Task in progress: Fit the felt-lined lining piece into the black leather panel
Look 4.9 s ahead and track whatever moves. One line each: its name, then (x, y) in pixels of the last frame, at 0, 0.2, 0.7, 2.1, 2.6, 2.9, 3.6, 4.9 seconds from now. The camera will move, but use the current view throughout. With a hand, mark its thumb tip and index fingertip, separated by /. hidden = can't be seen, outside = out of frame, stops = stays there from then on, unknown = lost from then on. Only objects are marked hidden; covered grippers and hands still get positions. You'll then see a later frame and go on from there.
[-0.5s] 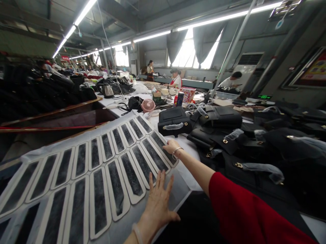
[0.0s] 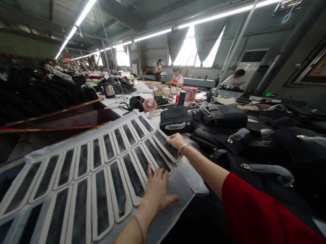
felt-lined lining piece with cream border: (166, 146) (171, 141) (164, 94) outside outside outside outside outside
left hand: (184, 196)/(170, 174) (182, 196)/(169, 174) (177, 189)/(170, 176) outside outside outside outside outside
right hand: (167, 139)/(169, 140) (170, 136)/(172, 138) (181, 96)/(182, 99) outside outside outside outside outside

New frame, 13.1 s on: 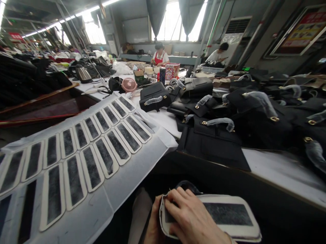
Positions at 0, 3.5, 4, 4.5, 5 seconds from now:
felt-lined lining piece with cream border: (216, 216) (238, 214) (241, 214) (209, 211) (202, 212)
black leather bag panel with handle: (191, 195) (217, 193) (223, 194) (199, 194) (199, 195)
right hand: (173, 222)/(165, 212) (241, 191)/(226, 190) (252, 195)/(227, 189) (234, 202)/(225, 202) (233, 203)/(236, 208)

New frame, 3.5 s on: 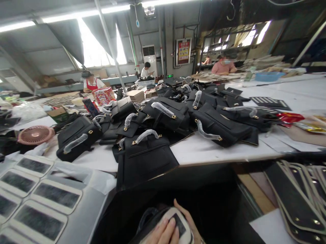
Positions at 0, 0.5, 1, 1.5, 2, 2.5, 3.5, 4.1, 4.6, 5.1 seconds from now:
felt-lined lining piece with cream border: (172, 229) (173, 226) (162, 240) outside outside outside outside (163, 240) (165, 238) (167, 238)
black leather bag panel with handle: (152, 222) (156, 217) (149, 228) outside (138, 237) outside (141, 237) (183, 243) (185, 231) (185, 224)
right hand: (168, 200)/(163, 206) (175, 196)/(164, 202) (178, 206)/(175, 211) (160, 226)/(164, 229) (154, 196)/(153, 205) outside (181, 226)/(182, 226) (185, 228)/(182, 231) (189, 228)/(183, 218) (180, 226)/(180, 222)

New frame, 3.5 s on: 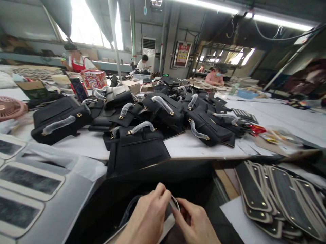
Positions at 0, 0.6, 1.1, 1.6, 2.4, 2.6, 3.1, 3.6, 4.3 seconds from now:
felt-lined lining piece with cream border: (160, 227) (153, 220) (154, 219) (156, 218) (157, 216) (161, 215) (160, 210) stops
black leather bag panel with handle: (133, 218) (171, 222) (173, 212) (174, 206) (172, 203) (170, 204) (146, 204) stops
left hand: (160, 206)/(170, 205) (164, 190)/(172, 195) (162, 191)/(171, 196) (163, 191)/(169, 195) (161, 193)/(167, 193) (159, 197)/(166, 195) (160, 217)/(167, 209) (165, 225)/(170, 214) (165, 218)/(171, 209)

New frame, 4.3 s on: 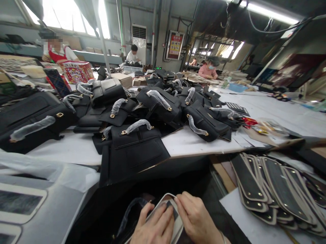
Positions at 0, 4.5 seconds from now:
felt-lined lining piece with cream border: (164, 220) (159, 231)
black leather bag panel with handle: (148, 211) (130, 233)
left hand: (171, 227)/(176, 216) (159, 222)/(159, 210)
right hand: (178, 200)/(176, 213) (131, 200)/(134, 204)

